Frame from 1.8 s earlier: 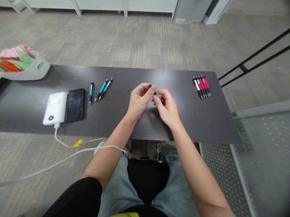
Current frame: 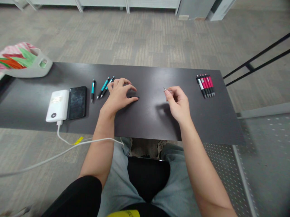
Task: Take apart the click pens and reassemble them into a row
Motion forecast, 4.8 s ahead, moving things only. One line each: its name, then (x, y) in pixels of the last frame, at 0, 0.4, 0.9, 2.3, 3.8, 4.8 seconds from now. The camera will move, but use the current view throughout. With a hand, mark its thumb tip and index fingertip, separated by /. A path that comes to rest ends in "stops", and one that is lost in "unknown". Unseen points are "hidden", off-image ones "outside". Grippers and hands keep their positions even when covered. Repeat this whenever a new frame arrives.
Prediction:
teal pen barrel: hidden hidden hidden (166, 99) (168, 100) (169, 93)
black pen grip: (136, 98) (138, 95) (138, 98) (136, 90) stops
white ink refill: (165, 90) (164, 89) (164, 90) (155, 95) (158, 94) (148, 90)
small pen spring: (164, 87) (163, 87) (163, 89) (153, 93) (142, 89) hidden
left hand: (137, 98)/(137, 93) (142, 97)/(134, 98) (135, 102)/(142, 97) (146, 94)/(144, 87) (144, 94)/(143, 87) (148, 92)/(149, 91)
right hand: (164, 91)/(165, 94) (163, 90)/(165, 93) (162, 91)/(165, 95) (154, 95)/(156, 98) (156, 94)/(158, 99) (161, 92)/(163, 93)

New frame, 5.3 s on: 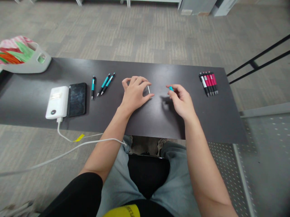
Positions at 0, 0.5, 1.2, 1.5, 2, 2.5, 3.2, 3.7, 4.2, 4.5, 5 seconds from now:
teal pen barrel: (172, 89) (171, 93) (160, 91) (160, 88) (167, 84) (164, 88) (159, 89) (158, 89) (158, 89) (159, 90) (160, 92)
small white click plunger: hidden hidden hidden hidden (153, 91) (153, 91) (153, 91) (153, 91) (153, 91) (154, 92) (154, 85)
left hand: (154, 95)/(153, 89) (149, 96)/(151, 92) (131, 85)/(132, 81) (131, 86)/(132, 82) (131, 86)/(132, 83) (133, 86)/(134, 83) (136, 86)/(137, 83) (120, 79)/(121, 76) (129, 84)/(130, 78) (152, 93)/(153, 91) (150, 86)/(152, 85)
right hand: (165, 90)/(165, 88) (162, 92)/(165, 91) (157, 92)/(156, 91) (156, 91)/(155, 89) (163, 87)/(160, 84) (160, 95)/(159, 87) (158, 97)/(155, 90) (173, 98)/(171, 94) (170, 97)/(167, 92) (161, 98)/(158, 93) (164, 95)/(163, 95)

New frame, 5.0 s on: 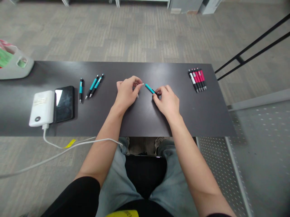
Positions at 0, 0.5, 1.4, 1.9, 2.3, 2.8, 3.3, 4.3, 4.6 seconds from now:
white ink refill: (138, 95) (138, 95) (138, 95) (138, 95) (138, 95) (138, 95) (137, 88) (138, 83) (137, 84)
small white click plunger: (143, 84) (139, 79) (139, 75) (144, 82) (144, 83) hidden hidden hidden hidden
left hand: (140, 86)/(142, 84) (141, 77)/(138, 77) (143, 78)/(141, 73) (148, 84)/(144, 81) (149, 86)/(143, 80) (150, 88)/(144, 81) (144, 91)/(134, 92) (128, 83)/(128, 84) (127, 84)/(127, 84)
right hand: (155, 94)/(154, 94) (157, 92)/(156, 88) (153, 92)/(153, 91) (154, 91)/(153, 91) (154, 92)/(152, 91) (152, 93)/(150, 91) (153, 92)/(152, 91) (156, 91)/(155, 91) (156, 92)/(155, 91)

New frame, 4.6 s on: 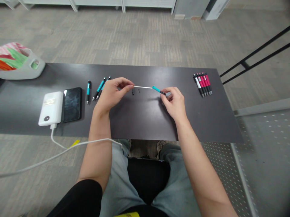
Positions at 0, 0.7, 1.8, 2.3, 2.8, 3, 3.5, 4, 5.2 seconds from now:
teal pen barrel: (160, 91) (158, 92) (152, 95) (153, 94) (155, 93) (155, 94) (152, 96) (152, 97) (153, 95)
white ink refill: (143, 87) (142, 89) (147, 86) (151, 85) (156, 84) (154, 84) (147, 89) (147, 90) (148, 87)
small pen spring: (139, 91) (139, 91) hidden hidden (140, 91) (141, 92) (142, 81) (145, 86) (147, 85)
left hand: (133, 87)/(133, 87) (133, 88)/(133, 89) (154, 87)/(146, 91) (150, 88)/(146, 85) (141, 93)/(140, 92) (141, 94)/(141, 92) (143, 78)/(137, 79) (147, 86)/(142, 82) (139, 95)/(135, 88)
right hand: (161, 95)/(160, 94) (161, 96)/(160, 95) (150, 99)/(150, 99) (150, 99)/(152, 98) (152, 98)/(153, 96) (151, 97)/(153, 97) (150, 101)/(152, 101) stops

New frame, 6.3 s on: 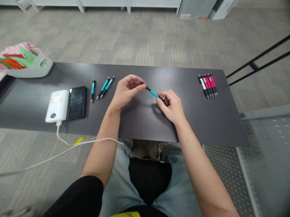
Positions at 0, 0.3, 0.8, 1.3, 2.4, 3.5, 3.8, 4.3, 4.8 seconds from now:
teal pen barrel: (157, 96) (160, 93) (161, 97) (162, 98) (159, 97) (159, 96) (160, 97) (161, 97) (165, 96)
black pen grip: (146, 87) (149, 88) (150, 92) (152, 92) (152, 92) (152, 90) (153, 92) (153, 91) (156, 89)
left hand: (149, 88)/(141, 83) (152, 93)/(141, 87) (154, 95)/(144, 89) (155, 96)/(145, 89) (157, 97)/(146, 91) (158, 95)/(152, 87) (159, 97)/(153, 90) (159, 97)/(154, 92) (133, 82)/(130, 82)
right hand: (155, 99)/(155, 99) (157, 95)/(160, 97) (157, 96)/(159, 98) (156, 97)/(159, 95) (157, 97)/(155, 100) (153, 98)/(156, 100) (153, 98)/(157, 101) (153, 98)/(158, 101) (156, 96)/(161, 98)

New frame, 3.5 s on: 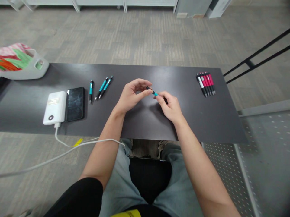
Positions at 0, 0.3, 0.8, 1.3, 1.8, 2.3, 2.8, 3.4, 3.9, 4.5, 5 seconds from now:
teal pen barrel: (157, 95) (159, 96) (160, 96) (164, 95) (162, 96) stops
silver pen tip cone: hidden hidden hidden (129, 88) (140, 85) (145, 87) (146, 88) stops
left hand: (157, 94)/(150, 86) (158, 96)/(152, 90) (158, 96)/(153, 91) (131, 82)/(129, 81) (144, 86)/(140, 84) (150, 90)/(144, 87) (150, 90)/(145, 88) (151, 92)/(144, 89) (151, 96)/(146, 85) (152, 90)/(145, 92) (151, 90)/(146, 91)

